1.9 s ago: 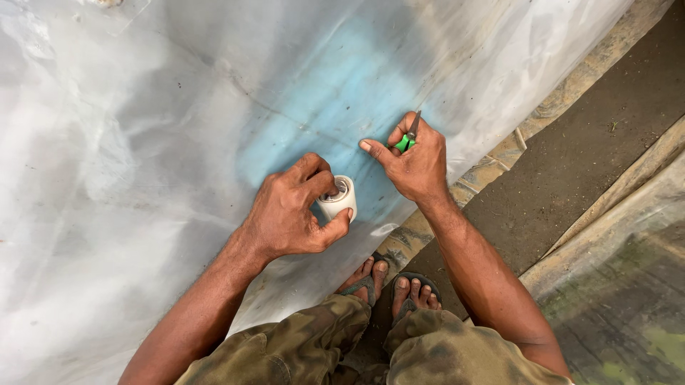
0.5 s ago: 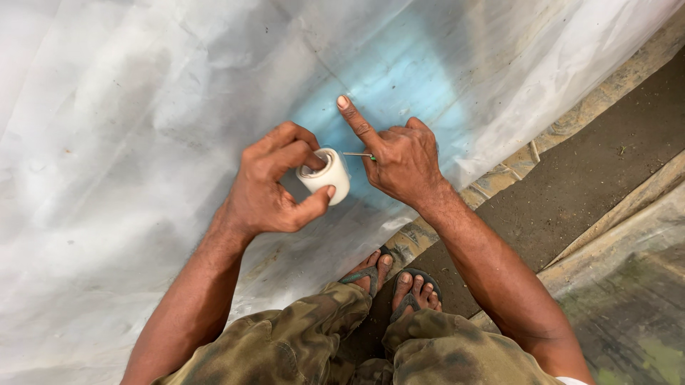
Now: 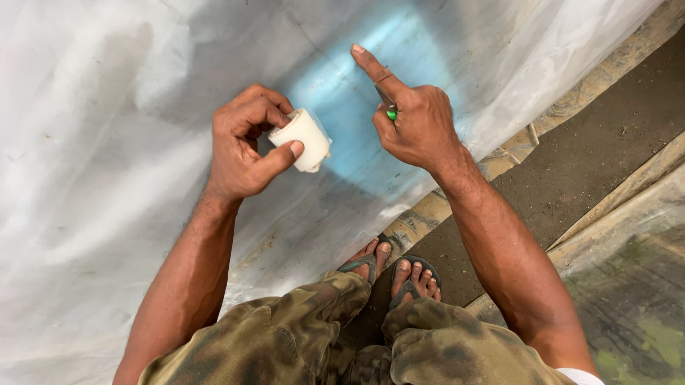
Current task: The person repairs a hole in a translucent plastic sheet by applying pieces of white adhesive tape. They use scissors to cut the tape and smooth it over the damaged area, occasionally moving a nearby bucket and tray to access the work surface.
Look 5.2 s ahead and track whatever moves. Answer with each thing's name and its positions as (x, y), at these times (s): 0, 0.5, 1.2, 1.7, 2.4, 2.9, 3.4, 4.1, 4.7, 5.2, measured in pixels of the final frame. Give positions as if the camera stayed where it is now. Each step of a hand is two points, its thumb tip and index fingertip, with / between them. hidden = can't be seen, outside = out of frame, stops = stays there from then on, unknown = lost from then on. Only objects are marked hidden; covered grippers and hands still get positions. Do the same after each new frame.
white tape roll: (302, 140) (296, 138) (301, 140) (318, 162) (318, 162) (326, 165) (334, 163) (324, 146) (322, 134) (322, 140)
green-handled scissors: (391, 109) (361, 139) (402, 141) (415, 164) (488, 185) (449, 199) (448, 196) (492, 211) (530, 312) (398, 138)
blue tray: (369, 102) (369, 102) (369, 102) (369, 102) (369, 102) (369, 102) (340, 79) stops
translucent plastic sheet: (252, 134) (252, 134) (252, 134) (252, 134) (252, 134) (239, 132) (231, 134) (216, 132) stops
left hand: (294, 143)/(285, 134) (286, 139)/(279, 132) (289, 145)/(287, 135) (313, 169)/(308, 156) (313, 168)/(307, 156) (323, 175)/(319, 157) (331, 174)/(325, 156) (320, 152)/(312, 141) (319, 145)/(316, 130) (323, 152)/(322, 128)
right hand: (388, 109)/(362, 51) (365, 130)/(341, 80) (367, 132)/(360, 126) (386, 144)/(385, 156) (488, 159)/(474, 160) (454, 173)/(449, 180) (456, 170)/(448, 185) (489, 184)/(495, 178) (572, 363)/(522, 336) (357, 134)/(351, 117)

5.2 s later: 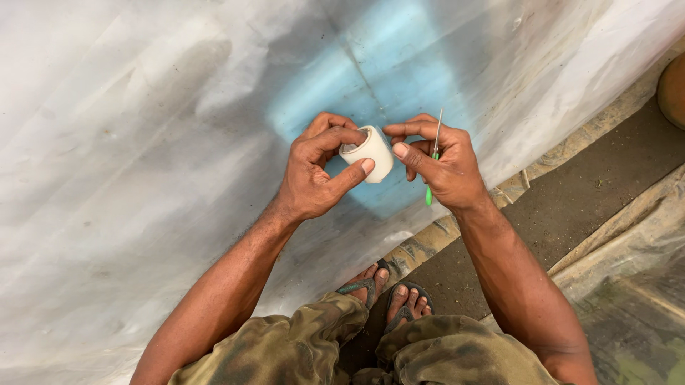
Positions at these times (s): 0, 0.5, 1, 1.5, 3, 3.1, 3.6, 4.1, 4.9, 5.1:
white tape roll: (367, 154) (372, 162) (374, 170) (369, 154) (371, 130) stops
green-handled scissors: (435, 158) (433, 151) (427, 159) (443, 146) (431, 106) (429, 107) (426, 110) (426, 108) (440, 108) (444, 90)
left hand: (368, 165)/(368, 143) (373, 181)/(372, 152) (367, 190)/(369, 170) (376, 167)/(361, 158) (396, 139)/(365, 135) stops
right hand: (398, 151)/(392, 137) (395, 151)/(397, 150) (394, 155)/(392, 158) (410, 133)/(415, 135) (397, 95)/(413, 101) (396, 96)/(412, 100) (388, 103)/(412, 98) (390, 101)/(410, 99) (400, 92)/(423, 90) (392, 90)/(422, 86)

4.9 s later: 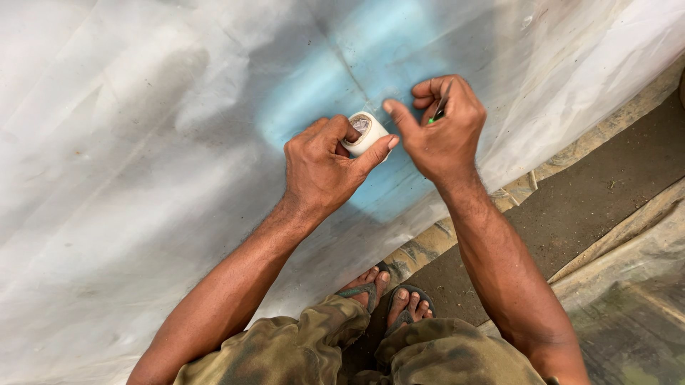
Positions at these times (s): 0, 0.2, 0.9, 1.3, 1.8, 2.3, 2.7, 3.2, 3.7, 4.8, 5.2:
green-handled scissors: (437, 114) (441, 96) (446, 64) (440, 84) (449, 97) (438, 94) (443, 90) (435, 97) (427, 108) (420, 217) (430, 228)
left hand: (389, 143)/(355, 145) (389, 143)/(356, 145) (390, 145)/(357, 146) (388, 144)/(355, 145) (388, 146)/(355, 144) (387, 145)/(355, 141) (385, 145)/(356, 144) (383, 146)/(356, 143) (380, 142)/(353, 141) (374, 147)/(356, 136) (374, 150)/(357, 134)
right hand: (395, 97)/(419, 96) (387, 96)/(418, 91) (383, 89)/(422, 91) (382, 105)/(426, 99) (397, 104)/(431, 98) (384, 108)/(427, 96) (385, 98)/(422, 99) (381, 96)/(415, 103) (378, 106)/(414, 103) (410, 215)/(406, 212) (425, 223)/(413, 202)

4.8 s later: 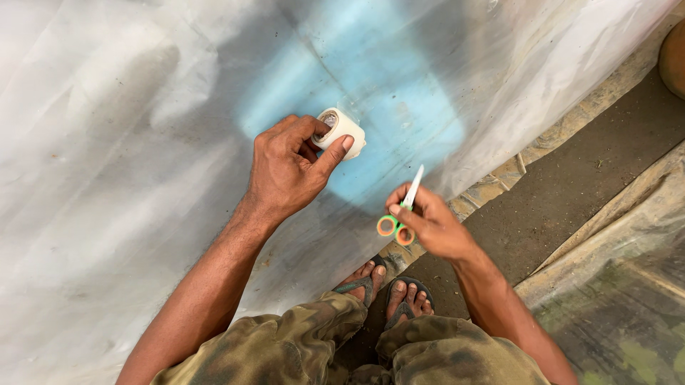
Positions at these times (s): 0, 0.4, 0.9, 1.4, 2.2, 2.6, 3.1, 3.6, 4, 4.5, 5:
white tape roll: (339, 133) (342, 136) (342, 136) (341, 138) (340, 139) (340, 141) (336, 154) (331, 158) (333, 158) (329, 158) (321, 164)
green-handled scissors: (404, 211) (414, 221) (411, 185) (402, 175) (390, 162) (384, 156) (439, 105) (395, 121) (390, 103) (414, 112) (436, 120)
left hand: (347, 141)/(329, 132) (346, 144)/(331, 129) (344, 147)/(333, 131) (343, 148)/(332, 135) (342, 149)/(333, 134) (342, 151)/(332, 135) (334, 160)/(330, 144) (332, 165)/(326, 151) (334, 165)/(325, 151) (329, 161)/(320, 150) (323, 169)/(316, 157)
right hand: (393, 209)/(390, 205) (408, 216)/(397, 195) (404, 200)/(387, 177) (408, 202)/(391, 176) (397, 182)/(380, 164) (393, 177)/(375, 157) (425, 123)/(424, 98) (365, 97)/(391, 122) (349, 103)/(391, 120) (359, 120)/(398, 134) (430, 94)/(433, 113)

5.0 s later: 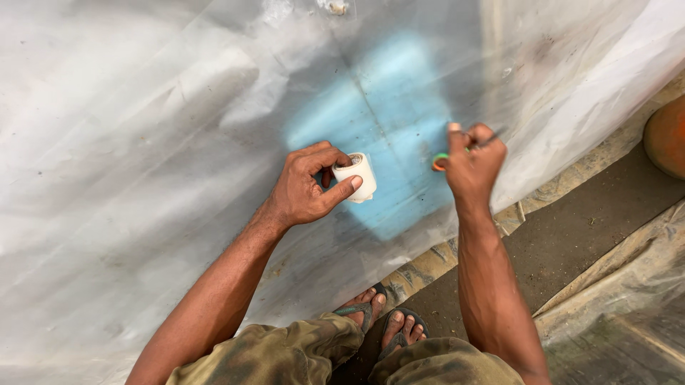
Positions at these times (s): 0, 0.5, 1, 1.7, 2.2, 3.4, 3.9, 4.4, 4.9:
white tape roll: (354, 176) (354, 182) (356, 185) (363, 207) (379, 204) (472, 242) (466, 256) (472, 183) (453, 205)
green-handled scissors: (458, 152) (474, 258) (460, 267) (459, 285) (464, 281) hidden hidden hidden (587, 235)
blue tray: (375, 134) (375, 134) (375, 134) (407, 190) (428, 182) (450, 97) (456, 88) (441, 69) (484, 103)
translucent plastic sheet: (257, 155) (257, 155) (260, 111) (247, 122) (307, 100) (326, 89) (314, 90) (311, 80) (336, 119)
left hand: (356, 180)/(349, 170) (349, 179)/(347, 175) (352, 184)/(349, 178) (361, 201)/(357, 194) (377, 202)/(373, 198) (469, 242)/(465, 230) (464, 257)/(461, 242) (473, 188)/(465, 176) (453, 207)/(449, 194)
right hand: (454, 129)/(456, 145) (479, 240)/(479, 232) (455, 233)/(451, 227) (452, 245)/(446, 234) (464, 259)/(458, 238) (470, 203)/(466, 192) (468, 198)/(464, 189) (474, 229)/(469, 222) (571, 220)/(590, 199)

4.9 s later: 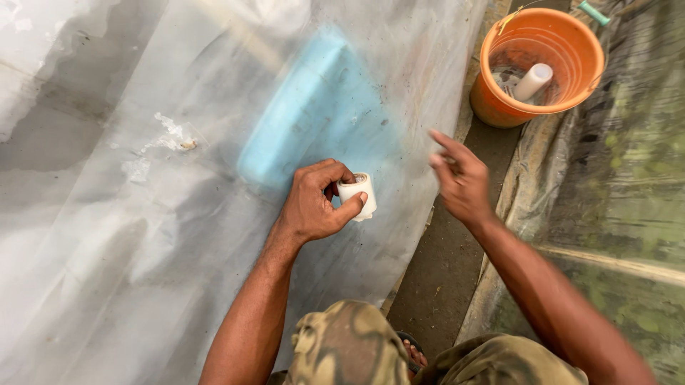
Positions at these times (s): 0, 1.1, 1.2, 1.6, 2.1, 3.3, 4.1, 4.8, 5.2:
white tape roll: (356, 196) (350, 171) (349, 173) (349, 170) (348, 170) (348, 175) (347, 175) (348, 171) (349, 170)
green-handled scissors: (452, 164) (506, 220) (513, 227) (438, 168) (401, 159) (385, 101) (385, 106) (461, 235) (408, 167)
left hand: (357, 197)/(349, 191) (349, 178)/(343, 168) (349, 180)/(342, 172) (350, 175)/(339, 168) (358, 182)/(342, 168) (359, 185)/(343, 174) (353, 183)/(340, 173) stops
right hand: (437, 161)/(436, 141) (538, 255)/(466, 260) (534, 254)/(470, 250) (413, 152)/(397, 148) (363, 162)/(360, 159) (348, 117)/(368, 120) (347, 125)/(373, 122) (461, 258)/(462, 263) (374, 160)/(363, 154)

